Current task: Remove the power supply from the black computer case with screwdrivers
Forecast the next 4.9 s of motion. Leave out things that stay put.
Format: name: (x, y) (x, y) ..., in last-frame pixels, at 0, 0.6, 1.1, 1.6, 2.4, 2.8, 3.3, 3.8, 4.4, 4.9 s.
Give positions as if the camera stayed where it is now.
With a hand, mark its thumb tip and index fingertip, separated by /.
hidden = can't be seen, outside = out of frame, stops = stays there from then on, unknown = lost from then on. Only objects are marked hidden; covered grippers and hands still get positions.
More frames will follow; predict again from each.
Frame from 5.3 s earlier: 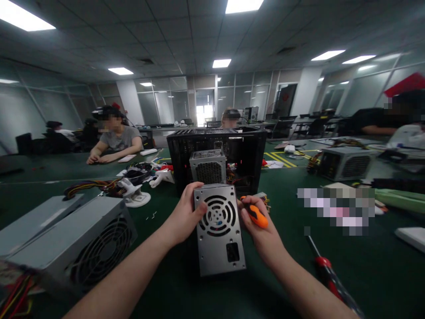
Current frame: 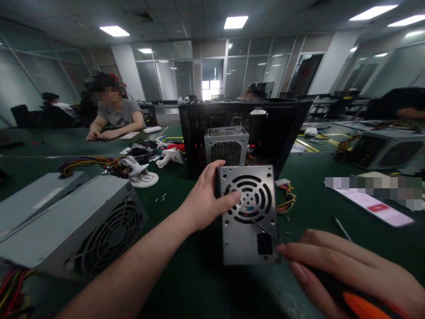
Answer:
orange-handled screwdriver: (322, 279) (281, 270) (303, 278) (306, 285) (307, 291) (302, 287) (300, 285) (303, 288) (307, 290) (306, 290)
left hand: (241, 192)/(225, 163) (238, 190)/(223, 161) (237, 187)/(220, 160) (236, 184)/(219, 167) stops
right hand: (291, 256)/(277, 257) (277, 262)/(253, 253) (272, 252)/(261, 244) (268, 259)/(260, 247) (265, 259)/(261, 242) (261, 252)/(258, 239) (264, 253)/(259, 242) (264, 250)/(260, 240) (270, 254)/(263, 244) unknown

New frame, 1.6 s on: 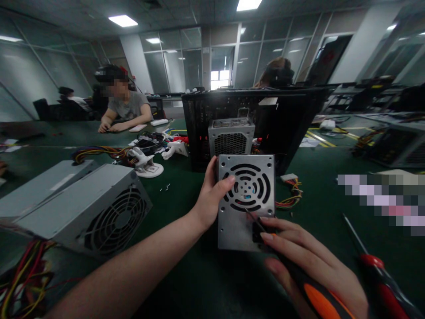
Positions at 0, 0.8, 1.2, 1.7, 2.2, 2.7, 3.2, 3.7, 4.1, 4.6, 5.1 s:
orange-handled screwdriver: (299, 275) (299, 281) (294, 276) (292, 275) (295, 277) (299, 279) (298, 280) (297, 280) (296, 280) (294, 277) (291, 270)
small metal screw: hidden hidden hidden hidden hidden hidden hidden hidden hidden (211, 220) (220, 206)
right hand: (263, 249)/(255, 237) (260, 248)/(256, 232) (256, 241)/(254, 229) (259, 242)/(255, 231) (259, 240)/(255, 230) (264, 243)/(258, 234) unknown

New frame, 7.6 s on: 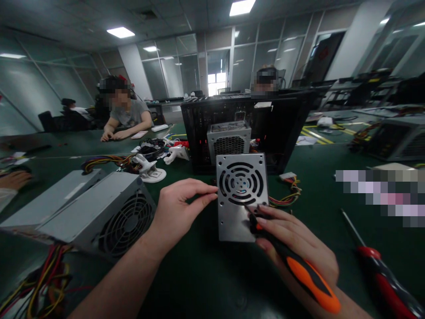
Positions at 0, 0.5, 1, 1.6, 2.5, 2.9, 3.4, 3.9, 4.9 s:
small metal screw: (218, 193) (222, 201) (222, 202) (224, 205) (228, 205) (225, 204) (225, 204) hidden hidden
left hand: (214, 192)/(220, 190) (220, 199)/(220, 198) (219, 200)/(226, 197) (223, 201)/(220, 204) (226, 206)/(228, 207) (220, 201)/(225, 204) (223, 203)/(225, 201) (224, 202)/(212, 174) (224, 198)/(218, 170)

